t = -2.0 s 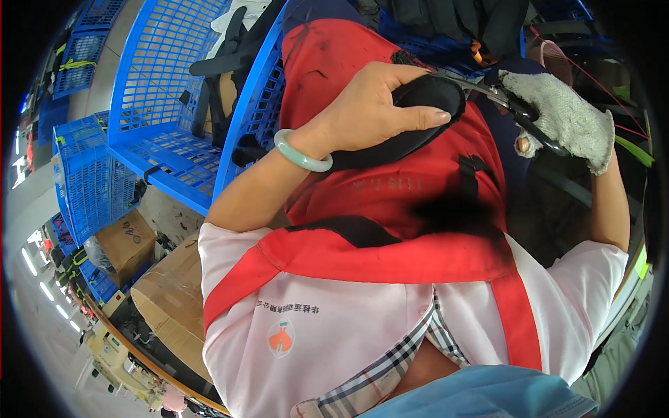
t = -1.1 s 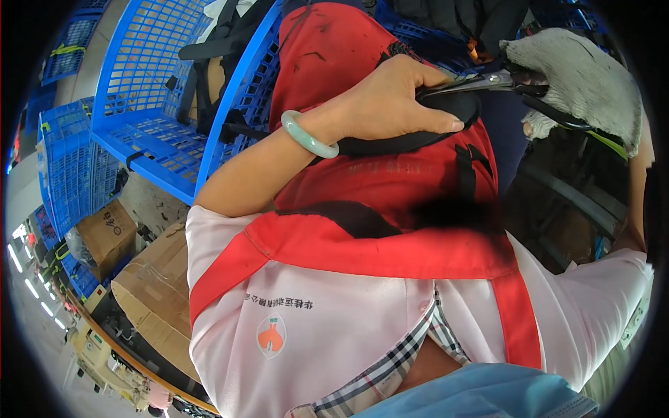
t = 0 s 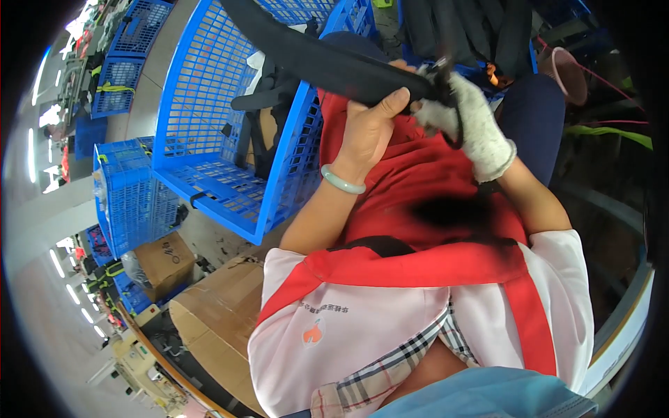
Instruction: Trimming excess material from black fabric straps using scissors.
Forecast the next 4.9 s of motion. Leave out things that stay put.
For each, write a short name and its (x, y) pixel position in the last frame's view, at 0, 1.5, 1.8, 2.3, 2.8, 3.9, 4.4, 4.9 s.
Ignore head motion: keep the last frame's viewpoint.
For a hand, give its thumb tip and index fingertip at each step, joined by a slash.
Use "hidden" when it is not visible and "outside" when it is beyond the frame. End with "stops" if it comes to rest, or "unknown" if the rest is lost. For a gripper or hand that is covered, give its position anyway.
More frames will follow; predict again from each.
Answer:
metal scissors with black handles: (444, 82) (442, 121) (435, 117) (431, 119) (429, 119) (423, 113) stops
black padded fabric strap: (319, 63) (336, 65) (344, 69) (339, 70) (339, 77) stops
left hand: (416, 104)/(412, 82) (396, 107)/(389, 87) (387, 104)/(384, 89) (393, 108)/(389, 93) (380, 107)/(377, 89) (384, 104)/(381, 89) (379, 102)/(372, 84) (379, 105)/(374, 86)
right hand: (419, 104)/(414, 79) (442, 146)/(448, 135) (438, 144)/(444, 132) (431, 167)/(440, 114) (435, 160)/(439, 119) (429, 132)/(432, 108) (430, 132)/(432, 108) (435, 144)/(435, 106)

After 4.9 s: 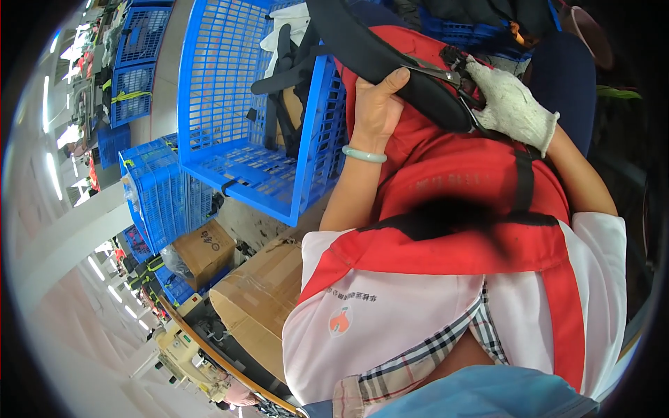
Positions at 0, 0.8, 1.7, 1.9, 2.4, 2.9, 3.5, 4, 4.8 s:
metal scissors with black handles: (456, 79) (456, 82) (475, 93) (476, 73) (457, 46) (439, 62) (446, 63) (444, 62) (434, 59)
black padded fabric strap: (361, 47) (356, 41) (344, 25) (367, 59) (367, 56) (380, 68) (388, 66) (394, 65) (391, 72)
left hand: (404, 73)/(395, 53) (378, 59)/(382, 47) (370, 46)/(367, 37) (358, 49)/(356, 32) (375, 58)/(366, 40) (375, 60)/(363, 42) (395, 67)/(378, 46) (404, 69)/(390, 49) (365, 50)/(359, 38)
right hand: (469, 111)/(464, 70) (458, 96)/(463, 76) (489, 86)/(482, 72) (488, 88)/(480, 76) (471, 74)/(463, 29) (454, 94)/(442, 48) (472, 84)/(456, 50) (461, 83)/(452, 50) (443, 79)/(440, 50)

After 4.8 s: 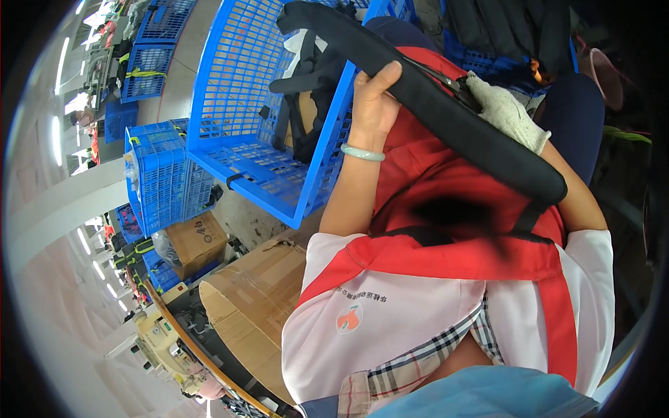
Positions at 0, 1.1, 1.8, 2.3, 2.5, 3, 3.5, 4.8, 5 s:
metal scissors with black handles: (457, 87) (436, 71) (437, 71) (431, 71) (427, 67) (482, 46) hidden (479, 30) (469, 44)
black padded fabric strap: (418, 94) (411, 95) (415, 97) (420, 103) (422, 102) (396, 32) (523, 5) hidden hidden
left hand: (398, 69)/(394, 56) (376, 59)/(370, 46) (387, 65)/(379, 52) (387, 68)/(380, 54) (390, 66)/(381, 52) (309, 56)/(335, 34) (493, 135)/(501, 130) (303, 81)/(303, 80) (293, 64)/(292, 62)
right hand: (463, 107)/(463, 79) (455, 95)/(450, 62) (447, 89)/(445, 60) (443, 88)/(439, 69) (435, 85)/(433, 64) (463, 51)/(455, 51) unknown

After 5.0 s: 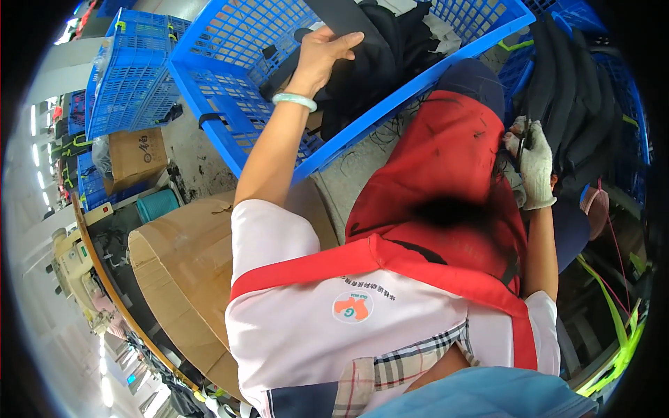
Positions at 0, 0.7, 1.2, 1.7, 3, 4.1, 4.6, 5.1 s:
metal scissors with black handles: (525, 138) (513, 150) (536, 153) (537, 151) (506, 162) (506, 162) (550, 161) (574, 176)
black padded fabric strap: (347, 23) (462, 129) (495, 152) (493, 138) (486, 103) (495, 113) (549, 115) (468, 215)
left hand: (360, 37)/(357, 33) (441, 112)/(474, 118) (479, 167)/(484, 157) (481, 192)/(488, 172) (496, 120)/(497, 95) (507, 133)/(509, 105) (558, 141)/(562, 116) (492, 208)/(494, 190)
right hand: (510, 135)/(515, 125) (493, 188)/(480, 173) (507, 165)/(506, 156) (506, 159)/(508, 150) (477, 202)/(511, 162) (483, 192)/(516, 155) (534, 162)/(534, 146) (543, 176)/(541, 157)

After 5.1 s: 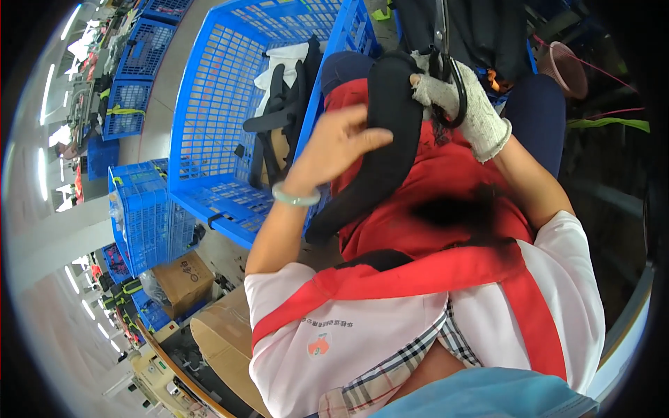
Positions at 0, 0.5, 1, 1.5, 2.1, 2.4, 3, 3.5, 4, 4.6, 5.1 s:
metal scissors with black handles: (442, 47) (422, 111) (395, 113) (403, 113) (416, 107) (421, 103) (440, 108) (457, 117) (464, 124) (477, 126) (484, 127)
black padded fabric strap: (385, 162) (361, 164) (362, 169) (363, 170) (367, 170) (370, 172) (378, 177) (383, 182) (388, 185) (389, 190) (386, 192)
left hand: (392, 140)/(391, 127) (346, 86)/(348, 80) (342, 88)/(344, 82) (344, 88)/(346, 84) (359, 89)/(358, 81) (369, 92)/(369, 82) (388, 97)/(388, 86) (412, 112)/(414, 97) (414, 120)/(419, 110) (430, 135)/(434, 120) (433, 140)/(438, 124)
right hand: (411, 78)/(409, 67) (425, 122)/(422, 124) (392, 159)/(408, 130) (402, 145)/(411, 132) (411, 142)/(425, 120) (416, 131)/(425, 119) (440, 140)/(451, 126) (460, 144)/(462, 131) (475, 140)/(474, 145) (479, 155)/(484, 137) (489, 155)/(494, 141)

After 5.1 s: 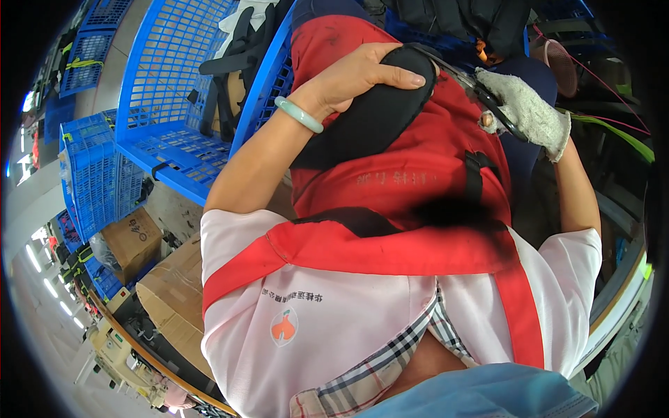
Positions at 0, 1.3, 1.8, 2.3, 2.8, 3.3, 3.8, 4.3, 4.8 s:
metal scissors with black handles: (476, 86) (484, 61) (502, 12) (423, 34) (418, 59) (402, 58) (411, 78) (406, 78) (402, 73)
black padded fabric strap: (355, 134) (363, 137) (400, 105) (299, 6) (282, 2) (307, 6) (302, 7) (307, 9) (312, 18)
left hand: (421, 82)/(427, 69) (439, 99)/(448, 83) (375, 63)/(378, 35) (383, 50)/(374, 26) (358, 49)/(345, 23) (344, 40)/(341, 23) (361, 55)/(348, 29) (363, 58)/(353, 36) (342, 49)/(340, 33)
right hand: (477, 115)/(483, 103) (493, 91)/(491, 41) (495, 29)/(468, 21) (394, 68)/(395, 31) (423, 74)/(417, 81) (403, 90)/(401, 69) (416, 127)/(424, 81) (407, 104)/(416, 98) (404, 103)/(412, 83)

